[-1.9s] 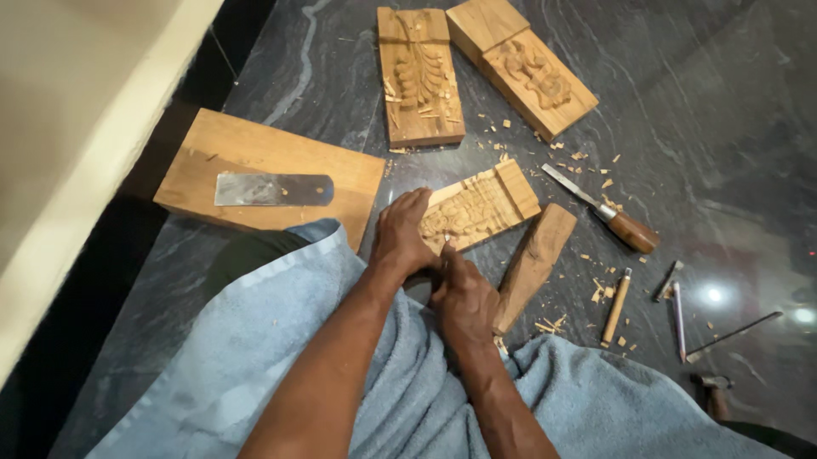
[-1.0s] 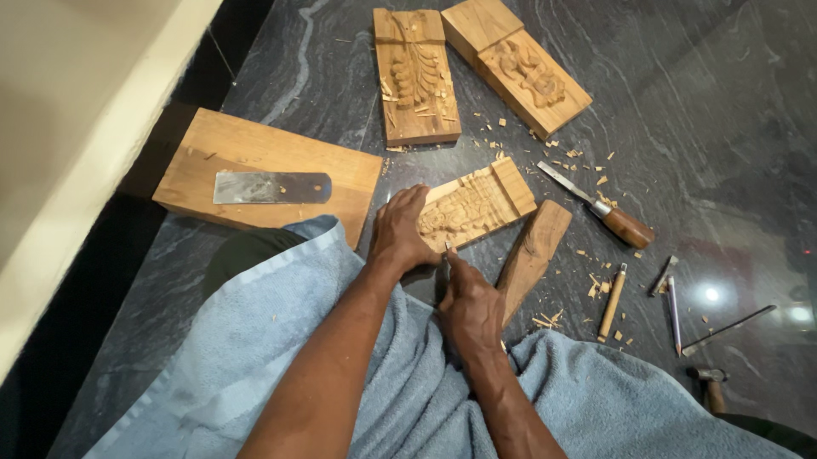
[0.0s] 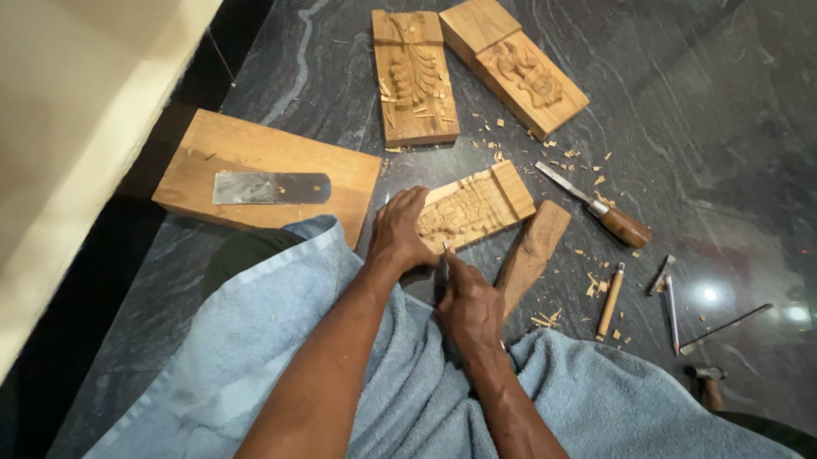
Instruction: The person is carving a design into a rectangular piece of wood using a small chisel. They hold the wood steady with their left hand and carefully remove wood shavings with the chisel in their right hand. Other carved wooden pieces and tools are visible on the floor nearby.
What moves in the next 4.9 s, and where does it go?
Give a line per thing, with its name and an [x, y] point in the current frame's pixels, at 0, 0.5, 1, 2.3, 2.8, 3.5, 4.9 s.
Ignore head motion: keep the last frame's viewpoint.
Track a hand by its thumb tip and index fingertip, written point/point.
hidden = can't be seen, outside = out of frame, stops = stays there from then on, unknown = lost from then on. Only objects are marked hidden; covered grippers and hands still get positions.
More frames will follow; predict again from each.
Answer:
right hand: [454, 280]/[448, 253] [450, 273]/[445, 245] [454, 284]/[447, 255] [451, 284]/[449, 256] [436, 278]/[438, 260] [453, 289]/[447, 257] [450, 286]/[444, 256]

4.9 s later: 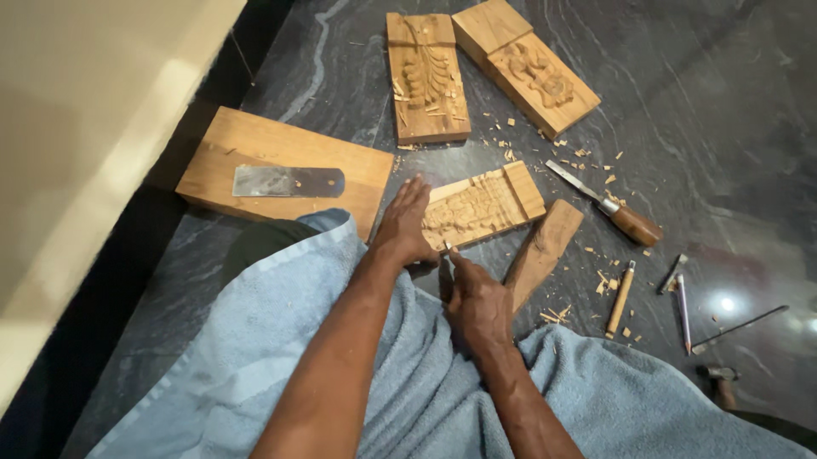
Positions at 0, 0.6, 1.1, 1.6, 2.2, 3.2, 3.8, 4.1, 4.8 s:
small metal carving chisel: [448, 252] [445, 242] [445, 253] [445, 244] [442, 252] [440, 254] [436, 246] stops
right hand: [460, 283]/[454, 252] [447, 265]/[446, 238] [453, 279]/[449, 253] [446, 271]/[445, 245] [450, 278]/[445, 253] [445, 278]/[442, 253] [438, 269]/[437, 245] stops

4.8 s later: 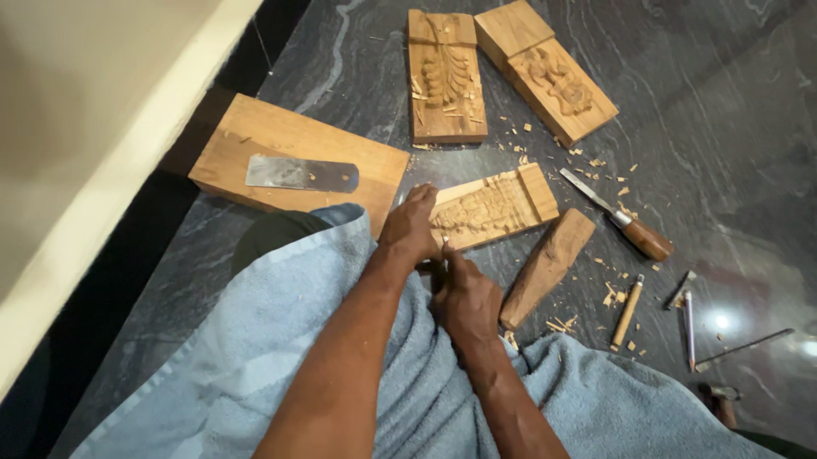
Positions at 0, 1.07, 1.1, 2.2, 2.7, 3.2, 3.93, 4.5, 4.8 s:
left hand: [446, 249]/[432, 188] [445, 243]/[437, 189] [446, 242]/[437, 188] [442, 251]/[436, 186] [436, 231]/[440, 188] [446, 250]/[437, 189] [447, 253]/[432, 189] stops
right hand: [443, 272]/[446, 246] [444, 268]/[443, 244] [445, 269]/[442, 246] [443, 279]/[438, 256] [442, 270]/[439, 256] [453, 274]/[448, 247] [453, 271]/[449, 246] [459, 276]/[453, 251] [459, 268]/[455, 244]

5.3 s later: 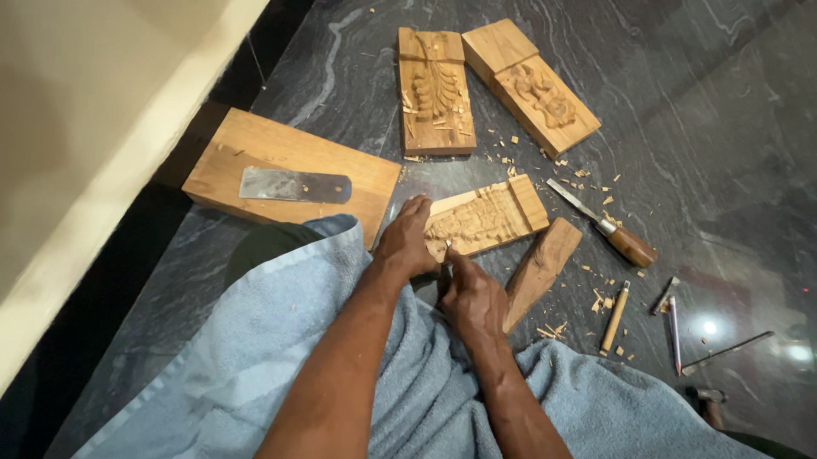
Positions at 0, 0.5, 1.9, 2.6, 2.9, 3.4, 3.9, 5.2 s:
pale wooden block with tapered relief carving: [481, 221] [482, 221] [458, 216] [487, 231] [486, 230] [486, 227] [491, 225] [489, 216]
small metal carving chisel: [449, 251] [452, 261] [584, 277] [531, 270] [479, 273] [498, 268] [466, 267] [471, 260]
left hand: [442, 266]/[427, 199] [441, 267]/[428, 199] [402, 209]/[446, 228] [447, 284]/[430, 195] [445, 279]/[429, 209] [449, 286]/[432, 217] [457, 284]/[438, 219] [462, 277]/[439, 221]
right hand: [454, 276]/[450, 250] [455, 278]/[454, 257] [587, 278]/[589, 257] [535, 284]/[535, 258] [484, 286]/[482, 262] [503, 281]/[500, 258] [476, 280]/[469, 262] [476, 272]/[471, 250]

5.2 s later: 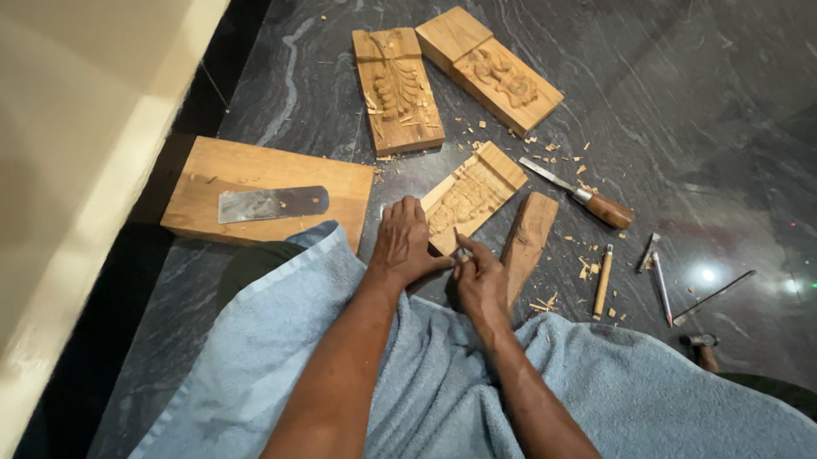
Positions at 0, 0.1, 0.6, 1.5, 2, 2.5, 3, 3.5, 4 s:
small metal carving chisel: [458, 245] [454, 244] [466, 248] [437, 241] [433, 243] [435, 243] [436, 236] stops
left hand: [452, 263]/[421, 212] [452, 260]/[421, 211] [442, 255]/[418, 198] [435, 240]/[411, 185] stops
right hand: [465, 256]/[457, 236] [461, 257]/[455, 240] [467, 267]/[459, 244] [448, 270]/[439, 237] [443, 271]/[435, 241] [442, 269]/[434, 237] [440, 263]/[437, 234] [441, 257]/[435, 227] [444, 263]/[440, 233]

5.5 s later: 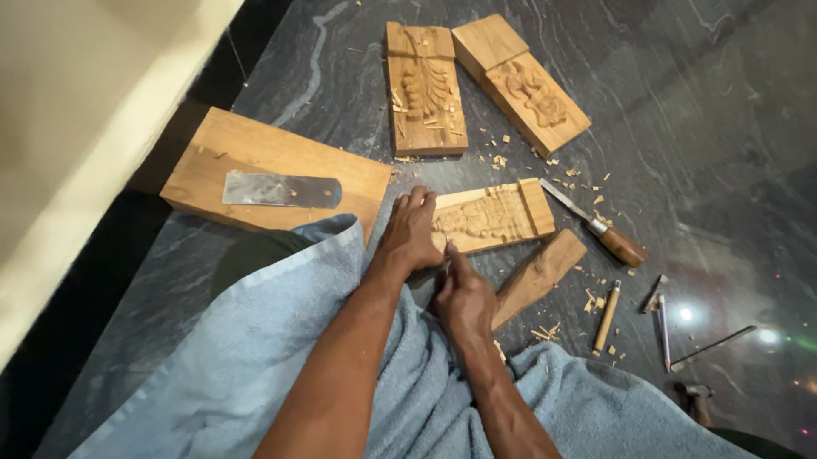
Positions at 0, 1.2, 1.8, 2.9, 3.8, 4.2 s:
small metal carving chisel: [448, 250] [453, 244] [461, 255] [451, 249] [472, 254] [455, 251]
right hand: [452, 275]/[451, 244] [458, 274]/[454, 243] [469, 277]/[466, 250] [460, 279]/[456, 247] [477, 272]/[477, 249] [460, 277]/[459, 248]

